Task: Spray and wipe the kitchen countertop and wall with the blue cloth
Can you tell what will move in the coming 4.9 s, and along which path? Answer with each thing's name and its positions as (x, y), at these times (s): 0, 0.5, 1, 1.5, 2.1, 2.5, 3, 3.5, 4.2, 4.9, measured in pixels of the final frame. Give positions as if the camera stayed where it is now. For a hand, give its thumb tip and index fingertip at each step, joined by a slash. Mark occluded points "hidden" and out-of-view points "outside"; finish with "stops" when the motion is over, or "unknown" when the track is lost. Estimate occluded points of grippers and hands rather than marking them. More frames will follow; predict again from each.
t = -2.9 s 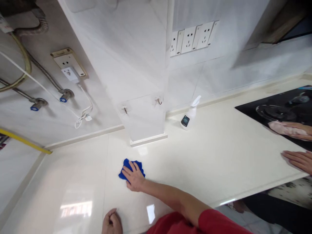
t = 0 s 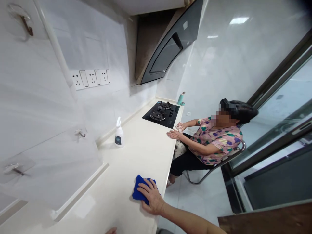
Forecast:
blue cloth: (144, 189) (145, 192) (146, 196) (130, 176) (140, 191) (141, 190) (134, 206) (135, 209) (135, 207) (129, 206)
right hand: (144, 205)/(136, 190) (150, 190)/(144, 182) (150, 189)/(146, 178) (139, 171)/(135, 170) (145, 178)/(142, 176) (149, 183)/(145, 178) (141, 198)/(137, 187) (141, 232)/(134, 233) (146, 195)/(139, 187) (134, 217)/(126, 214)

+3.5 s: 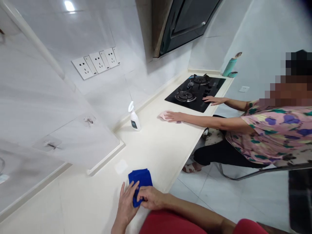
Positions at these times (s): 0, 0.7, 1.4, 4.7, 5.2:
blue cloth: (140, 185) (141, 184) (138, 181) (149, 171) (159, 171)
left hand: (138, 200)/(139, 185) (129, 177)/(126, 171) (117, 190)/(118, 186) unknown
right hand: (142, 203)/(137, 202) (152, 177)/(146, 169) (140, 190)/(134, 186) (146, 178)/(143, 168) (162, 164)/(161, 155)

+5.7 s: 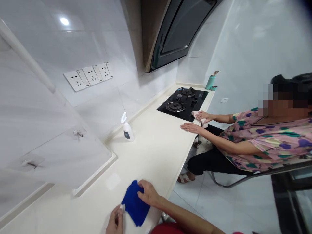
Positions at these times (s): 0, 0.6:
blue cloth: (136, 203) (128, 193)
right hand: (140, 194)/(137, 187) (153, 184)/(148, 179)

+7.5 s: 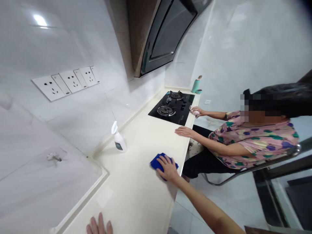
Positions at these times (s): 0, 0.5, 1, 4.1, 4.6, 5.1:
blue cloth: (163, 165) (155, 157) (116, 217) (128, 206) (129, 210) outside
right hand: (157, 170)/(157, 160) (148, 161)/(151, 152) outside/(103, 224) (127, 206)/(121, 199) (138, 202)/(134, 196) (150, 200)/(145, 198)

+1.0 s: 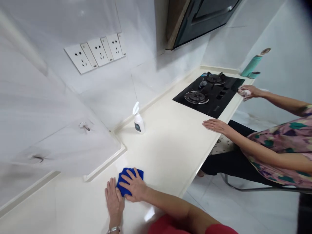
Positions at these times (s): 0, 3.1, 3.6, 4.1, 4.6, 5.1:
blue cloth: (130, 182) (140, 177) (141, 180) (115, 191) (114, 192) (118, 180)
left hand: (117, 188)/(114, 179) (111, 194)/(109, 187) (137, 182)/(131, 173) (105, 190)/(105, 181) (128, 189)/(122, 179) (129, 182)/(128, 170)
right hand: (125, 197)/(120, 183) (140, 177)/(135, 170) (149, 177)/(147, 171) (161, 179)/(157, 176) (171, 178)/(165, 172) (170, 179)/(165, 172)

